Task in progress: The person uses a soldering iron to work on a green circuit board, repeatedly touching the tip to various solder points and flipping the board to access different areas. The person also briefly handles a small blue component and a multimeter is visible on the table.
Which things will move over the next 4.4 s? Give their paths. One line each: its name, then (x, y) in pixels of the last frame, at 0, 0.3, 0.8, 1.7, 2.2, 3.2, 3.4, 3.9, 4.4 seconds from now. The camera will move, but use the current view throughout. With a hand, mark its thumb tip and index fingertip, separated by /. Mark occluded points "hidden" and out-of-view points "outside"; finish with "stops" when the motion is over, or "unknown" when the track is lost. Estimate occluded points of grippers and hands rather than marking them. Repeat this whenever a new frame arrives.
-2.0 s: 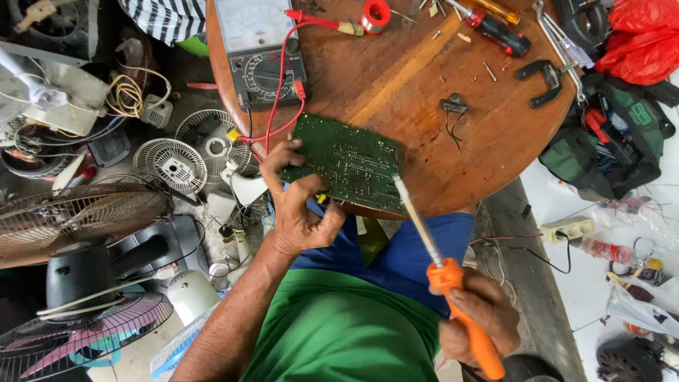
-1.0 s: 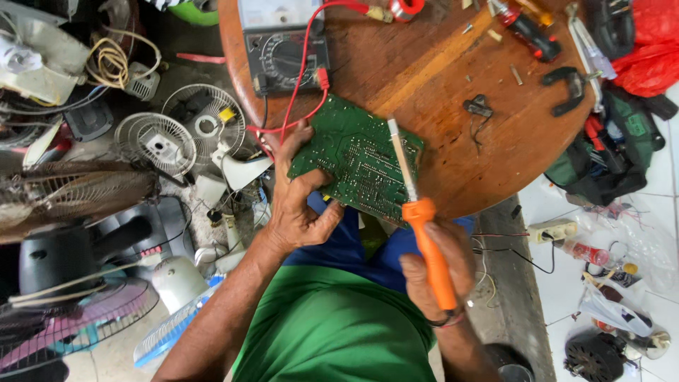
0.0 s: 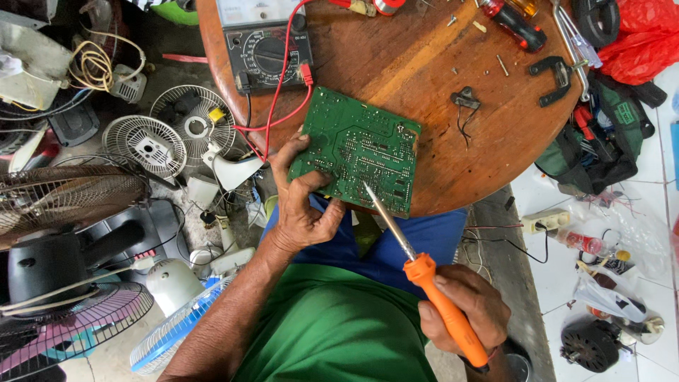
orange-handled soldering iron: (421, 271) (413, 276) (406, 271) stops
right hand: (426, 302)/(442, 282) (416, 310)/(430, 290) (406, 303)/(420, 284) stops

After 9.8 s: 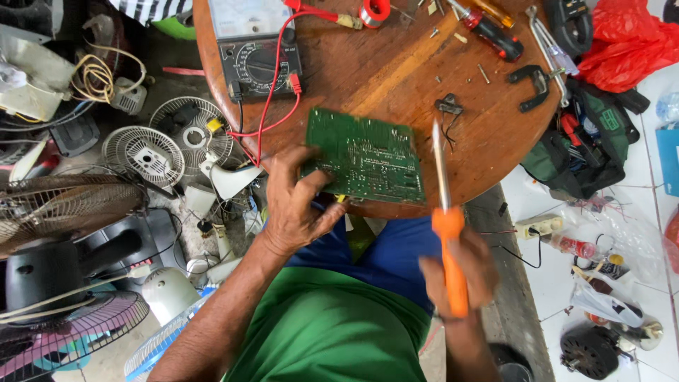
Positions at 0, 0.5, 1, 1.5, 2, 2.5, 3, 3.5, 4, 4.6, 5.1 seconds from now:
green circuit board: (364, 157) (370, 173) (378, 173) (376, 158) (375, 157) (381, 156) (371, 163) (369, 167) (366, 166) (356, 159) (357, 150)
orange-handled soldering iron: (448, 222) (444, 149) (441, 147) (449, 155) (440, 162) (440, 161) (419, 170) (415, 175) (410, 176) stops
left hand: (343, 198)/(327, 175) (360, 182)/(345, 135) (381, 178)/(356, 131) (358, 195)/(358, 188) (385, 180)/(370, 157) (381, 161)/(368, 157) (361, 177)/(371, 138) (360, 183)/(366, 147) (356, 181)/(361, 148) (341, 184)/(315, 145) (381, 184)/(363, 161)
right hand: (422, 256)/(454, 242) (413, 179)/(441, 167) (414, 173)/(434, 166) (421, 177)/(442, 175) (412, 183)/(431, 181) (414, 180)/(431, 180) (400, 187)/(410, 189) (397, 195)/(404, 195) (391, 194)/(399, 193) stops

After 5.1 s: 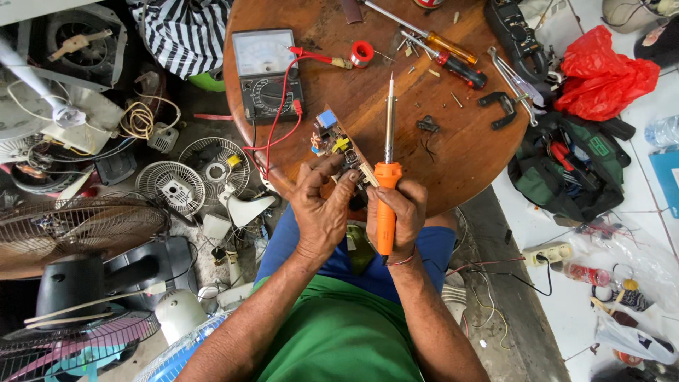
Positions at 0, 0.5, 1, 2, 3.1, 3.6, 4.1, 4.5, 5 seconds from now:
green circuit board: (344, 149) (341, 151) (338, 156) (334, 162) (325, 171) (334, 175) (339, 182) (354, 177) (363, 177)
orange-handled soldering iron: (387, 174) (383, 177) (371, 190) (363, 196) (366, 210) (341, 207) (354, 215) (378, 216) (401, 206)
left hand: (362, 172)/(348, 155) (351, 170)/(340, 157) (339, 171)/(335, 169) (338, 179)/(334, 173) (311, 177)/(307, 169) (306, 180)/(307, 174) (296, 186)/(299, 174) (322, 201)/(319, 188) (339, 203)/(333, 196)
right hand: (373, 188)/(380, 186) (372, 193)/(374, 193) (358, 203)/(363, 206) (355, 206)/(358, 212) (355, 244)/(369, 234) (321, 232)/(337, 223) (343, 240)/(354, 233) (373, 231)/(374, 231) (387, 240)/(403, 221)

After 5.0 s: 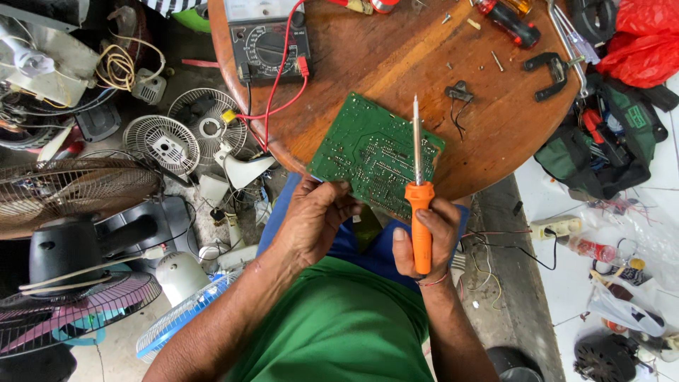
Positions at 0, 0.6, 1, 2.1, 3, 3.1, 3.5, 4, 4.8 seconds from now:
green circuit board: (377, 157) (391, 162) (417, 169) (360, 171) (321, 135) (314, 132) (309, 126) (305, 134) (297, 132)
orange-handled soldering iron: (419, 193) (470, 199) (509, 222) (519, 116) (619, 217) (559, 261) (445, 293) (412, 307) (408, 306)
left hand: (347, 186)/(340, 177) (356, 187)/(349, 175) (377, 221)/(364, 191) (352, 236)/(351, 192) (325, 210)/(316, 162) (316, 204)/(306, 157) (311, 195)/(300, 152) (309, 209)/(299, 164) (304, 200)/(290, 160)
right hand: (400, 231)/(420, 212) (431, 235)/(468, 227) (465, 259)/(512, 255) (472, 161)/(523, 148) (575, 310)/(621, 247) (529, 344)/(565, 296) (453, 344)/(468, 312) (416, 355)/(436, 329) (413, 354)/(432, 325)

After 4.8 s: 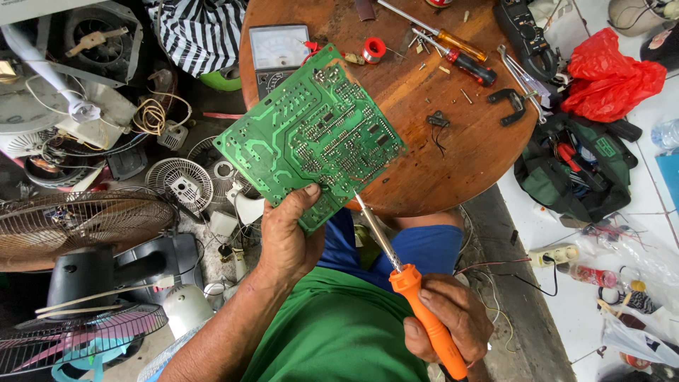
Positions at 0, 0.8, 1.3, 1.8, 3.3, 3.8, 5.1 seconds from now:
green circuit board: (310, 137) (315, 138) (310, 136) (323, 136) (304, 138) (296, 136) (318, 123)
orange-handled soldering iron: (405, 280) (401, 276) (403, 278) (417, 285) (397, 280) (423, 297) (417, 281)
left hand: (315, 191)/(303, 161) (319, 194)/(306, 164) (315, 191)/(302, 164) (320, 187)/(316, 164) (325, 198)/(301, 167) (322, 201)/(306, 178) (337, 186)/(309, 157)
right hand: (413, 323)/(427, 295) (407, 318)/(421, 291) (409, 320)/(423, 293) (423, 329)/(439, 302) (402, 320)/(413, 298) (420, 343)/(442, 325) (418, 323)/(437, 303)

